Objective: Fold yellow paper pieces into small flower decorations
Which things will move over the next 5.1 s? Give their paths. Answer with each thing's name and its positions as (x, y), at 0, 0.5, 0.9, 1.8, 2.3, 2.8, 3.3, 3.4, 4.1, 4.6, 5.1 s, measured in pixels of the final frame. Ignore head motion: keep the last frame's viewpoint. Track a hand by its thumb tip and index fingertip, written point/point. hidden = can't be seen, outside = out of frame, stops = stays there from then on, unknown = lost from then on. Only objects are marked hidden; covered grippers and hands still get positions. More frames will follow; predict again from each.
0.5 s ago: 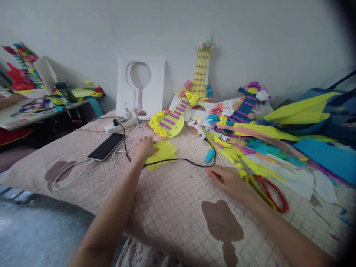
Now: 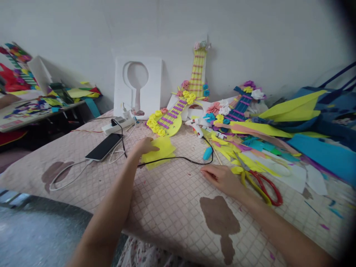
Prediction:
stack of yellow paper squares: (159, 151) (181, 144) (183, 149) stops
single yellow paper square: hidden hidden hidden (178, 148) (199, 165) (205, 175) stops
left hand: (159, 150)/(155, 147) (180, 142)/(176, 139) (175, 155)/(177, 150) (180, 149)/(181, 150) (199, 180)/(202, 171) (194, 183)/(199, 183) (200, 187)/(199, 188) (201, 186)/(200, 187) (201, 187)/(200, 188) (203, 184)/(200, 184) (200, 184)/(198, 183)
right hand: (204, 173)/(200, 174) (202, 174)/(199, 175) (202, 173)/(199, 175) (205, 169)/(202, 170) (210, 175)/(209, 177) (217, 187)/(217, 188) (215, 191)/(214, 192) (215, 190)/(216, 192) (216, 192)/(215, 192) (211, 187)/(213, 188) (211, 186)/(212, 187)

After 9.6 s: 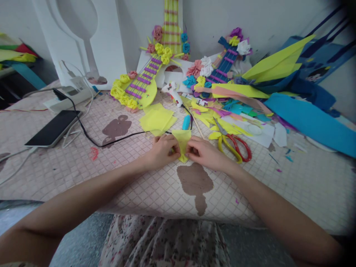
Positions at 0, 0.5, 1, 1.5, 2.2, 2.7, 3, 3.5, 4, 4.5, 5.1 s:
left hand: (177, 154)/(177, 155) (178, 154)/(176, 155) (178, 154)/(177, 154) (178, 154)/(178, 154) (178, 154)/(180, 154) (181, 158)/(179, 156) (183, 163)/(180, 156) (180, 156)/(178, 154) (178, 155)/(177, 155) stops

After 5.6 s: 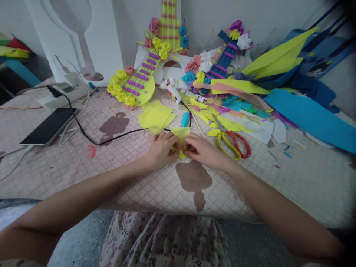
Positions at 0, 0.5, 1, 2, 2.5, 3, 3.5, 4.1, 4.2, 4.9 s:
single yellow paper square: (181, 141) (181, 141) (181, 143) (182, 141) (182, 141) (181, 141) (180, 142) (179, 143) (179, 143) (189, 143)
left hand: (177, 151)/(178, 150) (178, 154)/(177, 153) (181, 164)/(178, 153) (182, 153)/(181, 152) (185, 156)/(183, 152) (181, 148)/(179, 147) (174, 139)/(171, 137) (174, 142)/(172, 139) (173, 140)/(171, 136) (178, 137)/(176, 129)
right hand: (187, 152)/(186, 152) (186, 154)/(186, 152) (181, 164)/(186, 154) (186, 154)/(189, 150) (190, 151)/(191, 148) (190, 143)/(193, 144) (190, 140)/(191, 138) (187, 140)/(183, 133) (187, 140)/(183, 132) (190, 134)/(186, 132)

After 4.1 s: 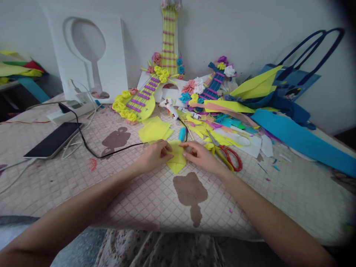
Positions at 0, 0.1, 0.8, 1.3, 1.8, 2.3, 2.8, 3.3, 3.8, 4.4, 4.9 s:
single yellow paper square: (176, 156) (176, 156) (186, 157) (182, 150) (177, 148) (177, 152) (176, 155) stops
left hand: (172, 156)/(170, 153) (171, 154)/(170, 150) (176, 151)/(174, 143) (173, 147)/(169, 148) (172, 151)/(171, 146) (170, 157)/(172, 158) (169, 164)/(170, 163) (170, 164)/(170, 165) (172, 161)/(171, 163) (170, 163)/(168, 164) (170, 164)/(168, 164)
right hand: (184, 154)/(180, 147) (184, 154)/(180, 147) (186, 149)/(182, 146) (192, 143)/(192, 136) (182, 156)/(179, 157) (184, 162)/(179, 159) (186, 167)/(186, 167) (182, 167)/(183, 167) (180, 165)/(182, 166) stops

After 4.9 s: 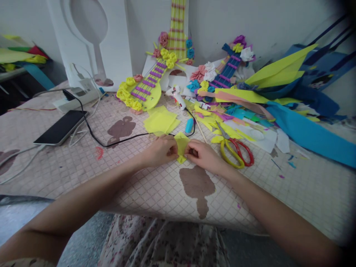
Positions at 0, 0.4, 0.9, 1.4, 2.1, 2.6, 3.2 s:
left hand: (176, 155)/(174, 155) (177, 155)/(173, 155) (176, 154)/(173, 155) (177, 154)/(177, 154) (180, 165)/(178, 155) (174, 152)/(177, 154) (170, 149)/(176, 150)
right hand: (187, 155)/(188, 156) (186, 155)/(188, 156) (186, 155)/(188, 156) (186, 155)/(185, 155) (182, 165)/(184, 156) (190, 155)/(184, 156) (194, 152)/(187, 153)

